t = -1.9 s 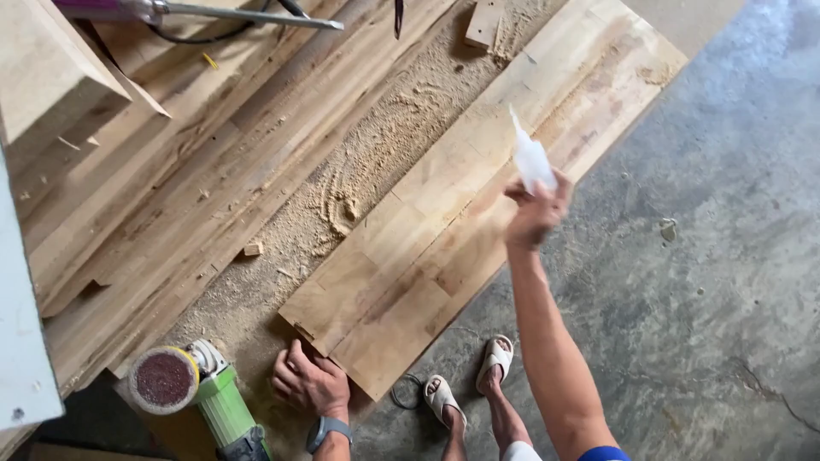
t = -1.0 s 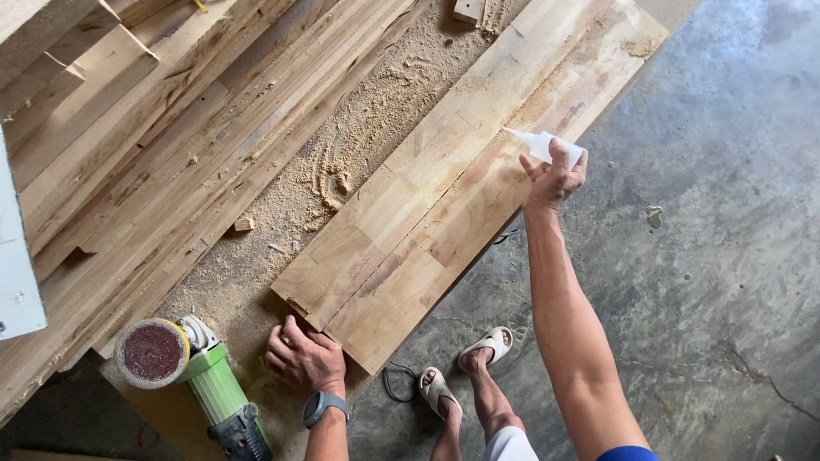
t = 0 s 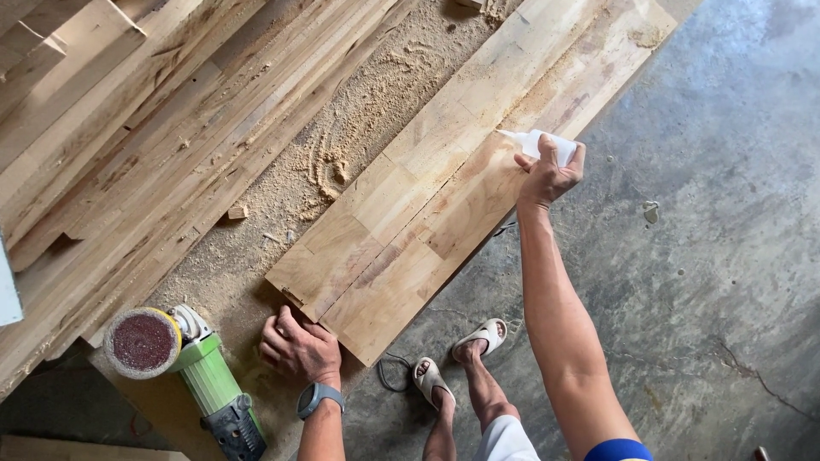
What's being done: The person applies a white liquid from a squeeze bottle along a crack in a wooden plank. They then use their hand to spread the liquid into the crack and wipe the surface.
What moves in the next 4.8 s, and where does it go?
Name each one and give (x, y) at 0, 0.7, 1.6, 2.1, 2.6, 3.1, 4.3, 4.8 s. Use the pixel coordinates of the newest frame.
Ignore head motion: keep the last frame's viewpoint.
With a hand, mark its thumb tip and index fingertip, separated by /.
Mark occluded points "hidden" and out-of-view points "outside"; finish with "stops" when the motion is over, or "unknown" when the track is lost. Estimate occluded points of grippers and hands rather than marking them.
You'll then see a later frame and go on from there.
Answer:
white plastic squeeze bottle: (546, 146) (539, 151) (536, 156) (533, 160) (528, 165) (527, 169) (523, 172) (570, 137)
right hand: (547, 138)/(552, 150) (541, 145)/(548, 152) (539, 148)/(544, 157) (536, 149)/(543, 158) (530, 155)/(538, 163) (527, 156)/(534, 165) (525, 159)/(533, 169) (572, 143)/(577, 146)

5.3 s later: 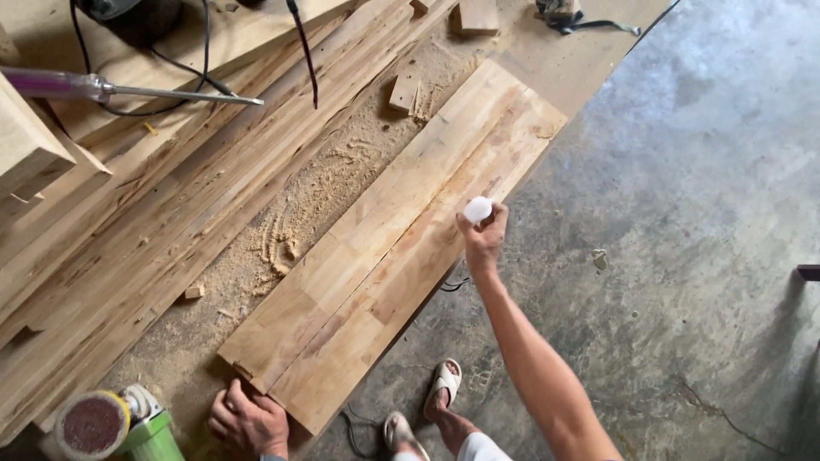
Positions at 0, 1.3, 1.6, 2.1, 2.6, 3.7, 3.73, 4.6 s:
white plastic squeeze bottle: (478, 211) (492, 167) stops
left hand: (252, 399)/(238, 383) (309, 222)/(335, 215) (282, 250)/(295, 250) (392, 246)/(395, 241) (406, 259)/(399, 238) (398, 273)/(365, 241) (398, 271)/(364, 239) (402, 260)/(380, 224)
right hand: (460, 215)/(484, 205) (473, 170)/(498, 161) (474, 168)/(497, 159) stops

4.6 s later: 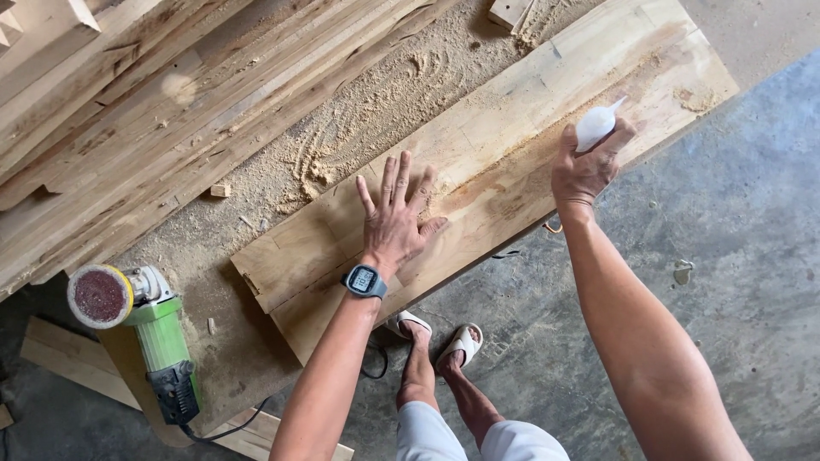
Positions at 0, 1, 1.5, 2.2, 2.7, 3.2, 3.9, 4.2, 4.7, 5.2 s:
white plastic squeeze bottle: (594, 127) (596, 129) (597, 127) (597, 126) (598, 124) (597, 125) (600, 123) (556, 175) (469, 211) (393, 229)
left hand: (447, 217)/(434, 168) (458, 224)/(437, 188) (458, 240)/(438, 205) (424, 253)/(398, 208) (426, 251)/(403, 205) (424, 253)/(412, 217) (410, 254)/(393, 217) (283, 288)/(259, 264) (258, 313)/(236, 285) (253, 313)/(233, 286)
right hand: (571, 122)/(609, 115) (570, 122)/(609, 115) (570, 124)/(608, 117) (576, 127)/(610, 118) (576, 126)/(616, 114) (575, 125)/(616, 114) (576, 124)/(616, 117) (530, 183)/(563, 167) (446, 213)/(476, 201) (373, 236)/(406, 221)

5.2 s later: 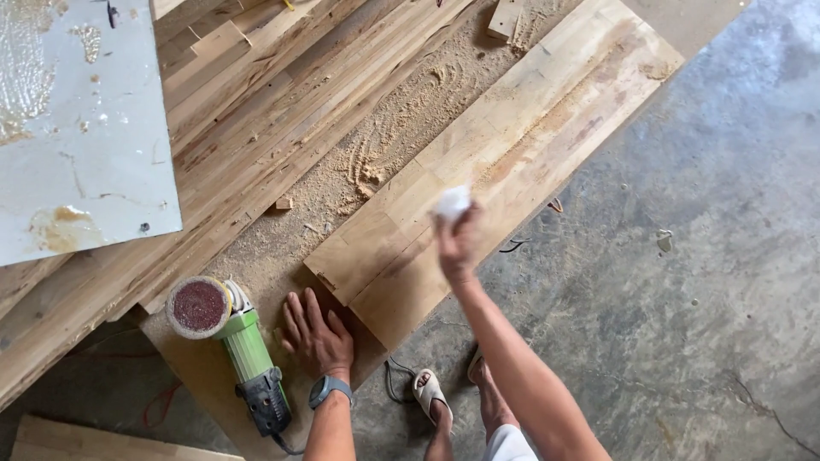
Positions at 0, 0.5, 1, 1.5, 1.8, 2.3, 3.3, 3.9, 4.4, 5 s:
white plastic squeeze bottle: (452, 204) (522, 201) (524, 196) (523, 199) (521, 201) (514, 205) (510, 211) (498, 220) (505, 214) (526, 198)
right hand: (438, 212)/(461, 196) (529, 197)/(532, 202) (527, 188)/(533, 197) (524, 190)/(532, 197) (521, 193)/(529, 199) (510, 194)/(520, 201) (510, 199)/(517, 206) (495, 210)/(504, 216) (504, 201)/(512, 210) (531, 192)/(536, 198)

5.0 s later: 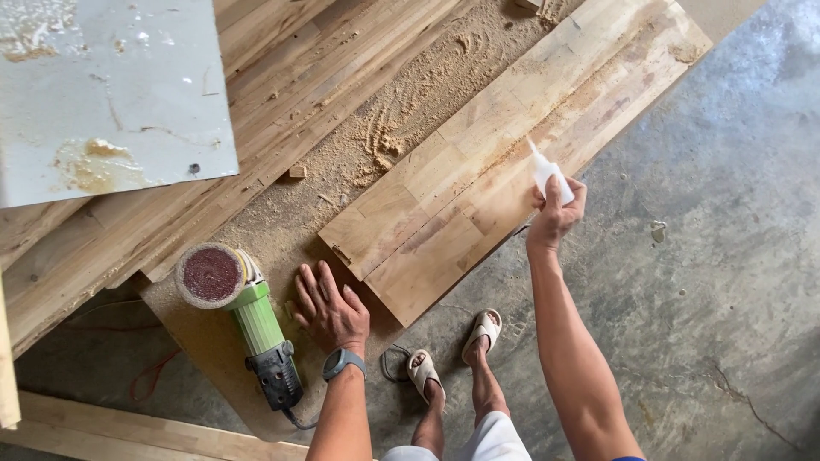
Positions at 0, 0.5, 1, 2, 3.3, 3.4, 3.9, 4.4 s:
white plastic squeeze bottle: (551, 179) (360, 191) (335, 179) stops
right hand: (556, 174)/(559, 181) (340, 206)/(356, 175) (341, 196)/(344, 160) (479, 176)/(479, 174) (472, 199)/(461, 173) (470, 205)/(458, 178) (454, 211)/(478, 180) (442, 200)/(458, 170)

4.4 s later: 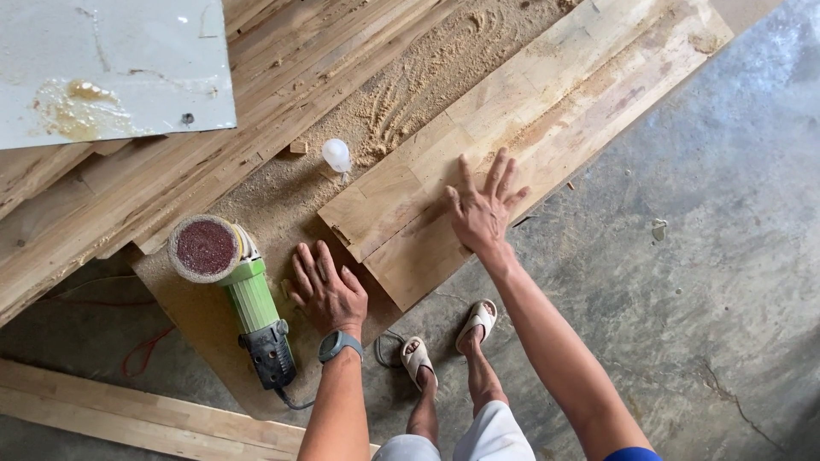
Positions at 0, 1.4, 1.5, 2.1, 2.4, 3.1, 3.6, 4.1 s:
right hand: (445, 184)/(462, 154) (456, 205)/(458, 166) (465, 202)/(486, 166) (462, 190)/(469, 158) (450, 203)/(443, 174) (418, 251)/(411, 213) (451, 215)/(474, 182) (420, 239)/(446, 206)

